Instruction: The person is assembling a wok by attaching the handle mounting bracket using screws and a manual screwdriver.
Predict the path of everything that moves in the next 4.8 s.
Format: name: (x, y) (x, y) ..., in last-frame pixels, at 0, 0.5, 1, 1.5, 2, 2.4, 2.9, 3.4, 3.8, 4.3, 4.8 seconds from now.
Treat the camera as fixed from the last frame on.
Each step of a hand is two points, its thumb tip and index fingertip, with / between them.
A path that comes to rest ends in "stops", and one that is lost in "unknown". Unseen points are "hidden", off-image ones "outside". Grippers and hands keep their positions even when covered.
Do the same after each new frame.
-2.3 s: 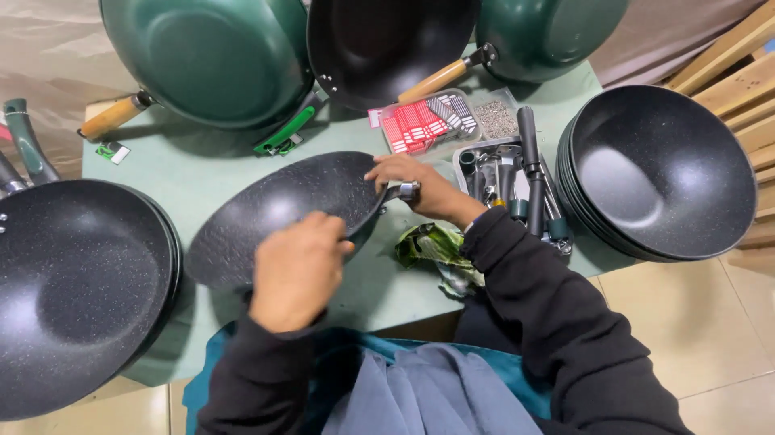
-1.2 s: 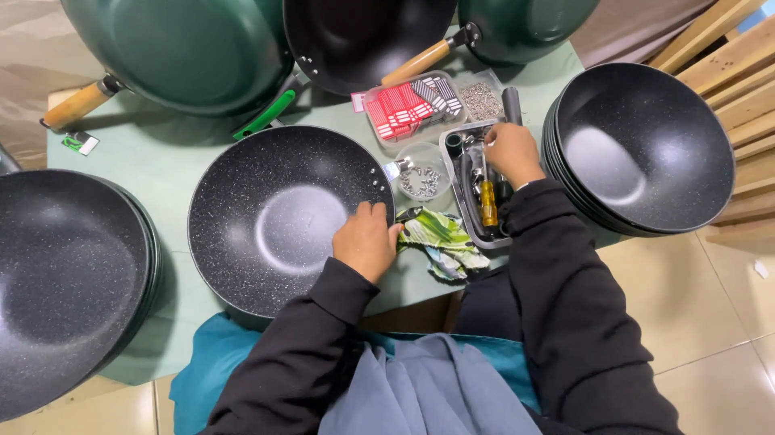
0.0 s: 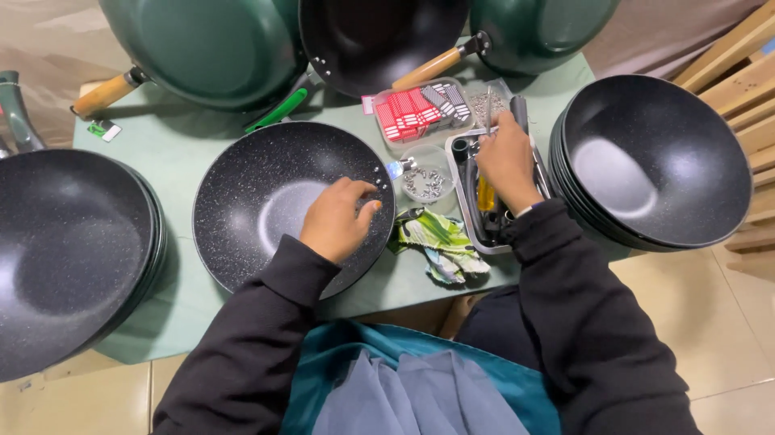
yellow-handled screwdriver: (487, 169) (391, 170) (330, 185) (324, 197) (335, 200) stops
left hand: (376, 203)/(370, 191) (387, 206)/(385, 185) (324, 202)/(320, 195) (313, 212)/(309, 202) (324, 215)/(322, 205) (323, 214)/(321, 204) (324, 213)/(316, 201) stops
right hand: (485, 139)/(490, 128) (391, 155)/(395, 143) (380, 162)/(384, 156) (385, 175)/(386, 168) (387, 179)/(389, 172) stops

